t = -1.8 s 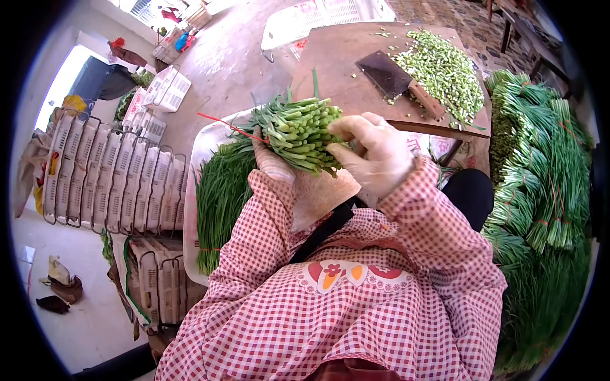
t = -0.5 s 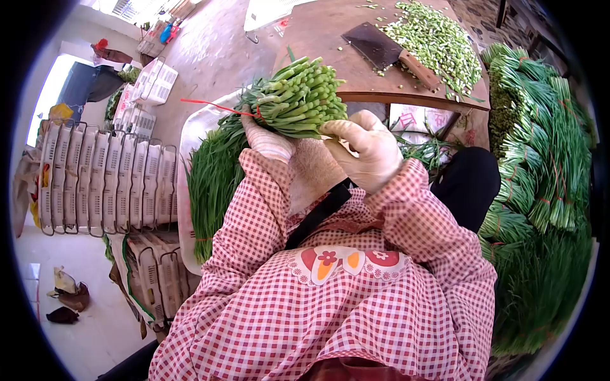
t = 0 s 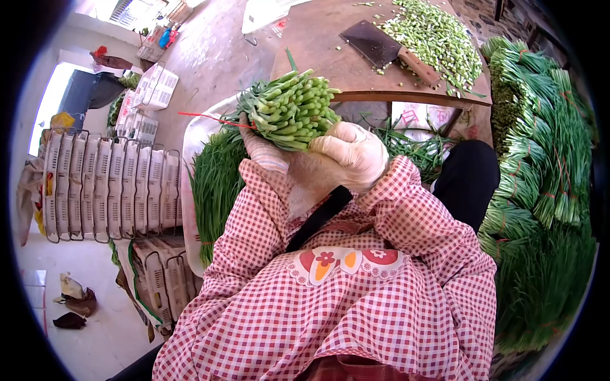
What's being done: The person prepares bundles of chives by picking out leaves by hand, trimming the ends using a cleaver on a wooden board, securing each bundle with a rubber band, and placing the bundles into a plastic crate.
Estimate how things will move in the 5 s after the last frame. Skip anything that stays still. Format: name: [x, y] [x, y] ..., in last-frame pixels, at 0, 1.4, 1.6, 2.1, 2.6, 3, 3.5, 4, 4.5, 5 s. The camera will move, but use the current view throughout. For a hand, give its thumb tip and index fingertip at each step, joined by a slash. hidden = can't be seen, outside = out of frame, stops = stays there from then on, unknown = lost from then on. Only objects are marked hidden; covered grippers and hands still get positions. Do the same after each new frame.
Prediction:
bundle of chives tied with a red band: [284, 110] [269, 130] [273, 131] [237, 141] [258, 114] [276, 116] [254, 119] [243, 108] [324, 142] [331, 142]
left hand: [239, 113]/[268, 94] [242, 126]/[271, 108] [241, 126]/[271, 106] [222, 143]/[255, 116] [239, 120]/[268, 98] [249, 116]/[274, 96] [246, 134]/[270, 109] [218, 160]/[249, 133] [280, 214]/[279, 133] [299, 160]/[298, 135]
right hand: [316, 157]/[310, 143] [319, 153]/[322, 138] [335, 143]/[338, 142] [364, 151]/[360, 140] [320, 156]/[317, 133] [355, 164]/[361, 161] [341, 178]/[345, 174] [312, 205]/[307, 173] [312, 202]/[301, 172] [342, 166]/[337, 156]

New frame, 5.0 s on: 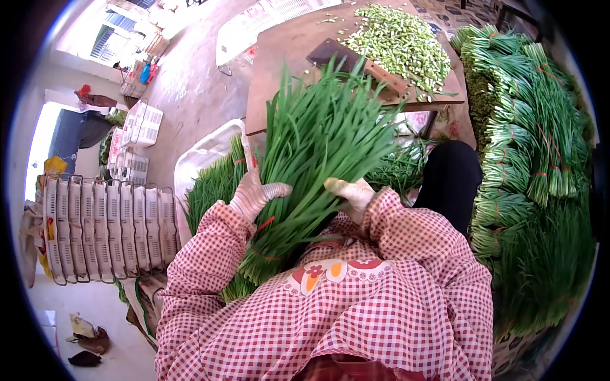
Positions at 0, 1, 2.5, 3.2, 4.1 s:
bundle of chives tied with a red band: [310, 167] [288, 177] [291, 176] [296, 174] [298, 172]
left hand: [283, 188]/[279, 164] [255, 183]/[258, 172] [274, 172]/[275, 162] [280, 168]/[281, 160] [284, 167]/[286, 157]
right hand: [322, 188]/[318, 179] [443, 127]/[441, 121] [301, 183]/[305, 169] [304, 175]/[309, 151] [301, 183]/[304, 176]

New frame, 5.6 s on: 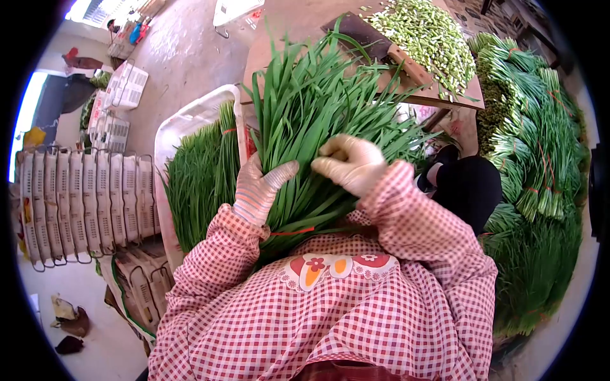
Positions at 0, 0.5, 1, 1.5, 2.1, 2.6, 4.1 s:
bundle of chives tied with a red band: [307, 152] [308, 150] [310, 151] [303, 161] [307, 166] [306, 165] [368, 184]
left hand: [297, 164]/[289, 147] [290, 163]/[281, 146] [294, 169]/[285, 150] [270, 190]/[267, 171] [284, 195]/[275, 178] [283, 195]/[274, 177] [331, 195]/[336, 132]
right hand: [317, 161]/[327, 153] [340, 140]/[345, 147] [337, 113]/[340, 108] [423, 102]/[409, 97] [371, 133]/[364, 136] [352, 142]/[353, 140] [370, 172]/[357, 161]

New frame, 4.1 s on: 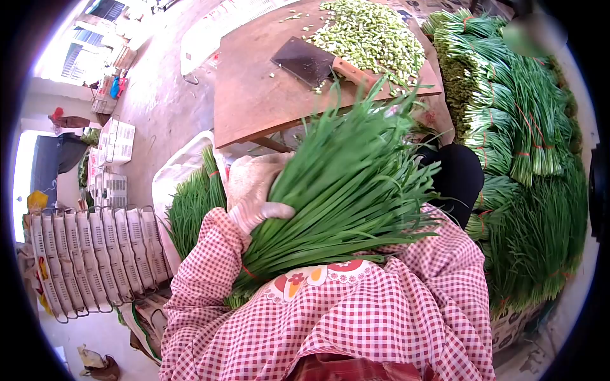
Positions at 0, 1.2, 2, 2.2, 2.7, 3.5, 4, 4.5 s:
bundle of chives tied with a red band: [329, 200] [226, 217] [117, 211] [222, 181] [152, 274] [84, 309] hidden [171, 287]
left hand: [296, 217]/[291, 160] [236, 205]/[236, 189] [131, 189]/[141, 166] [230, 164]/[256, 151] [217, 246]/[171, 161] [281, 268]/[182, 126] [139, 265]/[85, 238] [188, 291]/[168, 280]
right hand: [331, 189]/[321, 180] [370, 138]/[364, 140] [309, 178]/[307, 139] [329, 165]/[331, 125] [226, 180]/[220, 67] [208, 238]/[195, 84] [132, 299]/[56, 200] [372, 90]/[373, 73]

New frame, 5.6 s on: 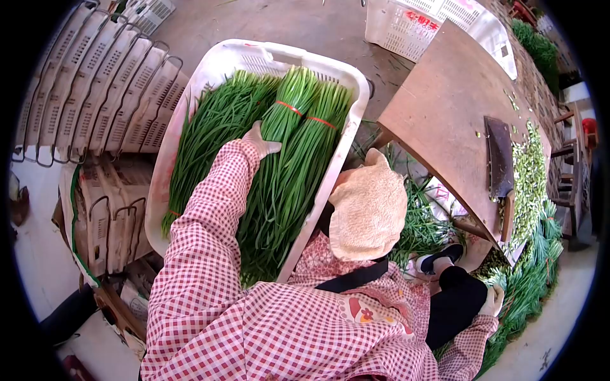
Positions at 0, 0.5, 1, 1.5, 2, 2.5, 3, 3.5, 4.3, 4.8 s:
bundle of chives tied with a red band: [276, 148] [282, 141] [263, 162] stops
left hand: [282, 147]/[259, 124] [299, 114]/[293, 86] [285, 156]/[290, 140] [286, 172]/[285, 156] [283, 145]/[282, 139] [290, 107]/[288, 105] [373, 135]/[370, 137] [367, 193]/[370, 183] [222, 270]/[224, 264] [278, 235]/[272, 232]

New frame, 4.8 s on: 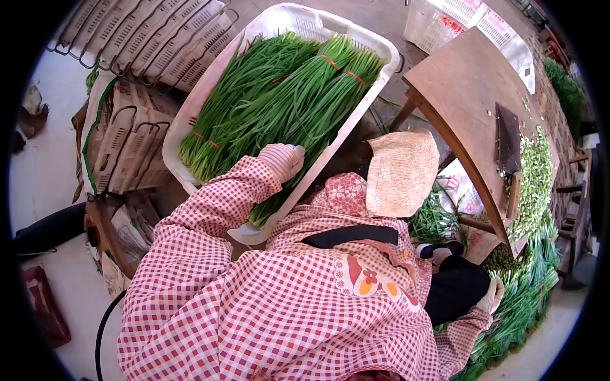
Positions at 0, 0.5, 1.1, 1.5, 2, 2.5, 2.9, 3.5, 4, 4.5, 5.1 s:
bundle of chives tied with a red band: hidden hidden hidden hidden hidden [414, 338] [414, 338] [437, 339] [442, 334] [438, 339] outside
left hand: [297, 161]/[292, 158] [305, 211]/[308, 205] [302, 144]/[310, 134] [262, 155]/[261, 152] [427, 159]/[431, 148] [291, 148]/[300, 121] [309, 134]/[318, 111] [350, 166]/[357, 146] [364, 178]/[368, 164] [353, 179]/[354, 169] [395, 146]/[403, 141]
right hand: [495, 280]/[497, 277] [495, 279]/[496, 275] [494, 279]/[495, 276] [493, 279]/[495, 275] [490, 283]/[494, 279] [399, 322]/[399, 321] [361, 311]/[360, 309] [429, 317]/[409, 328] [431, 312]/[409, 328] [421, 330]/[414, 327] [413, 376]/[423, 360]

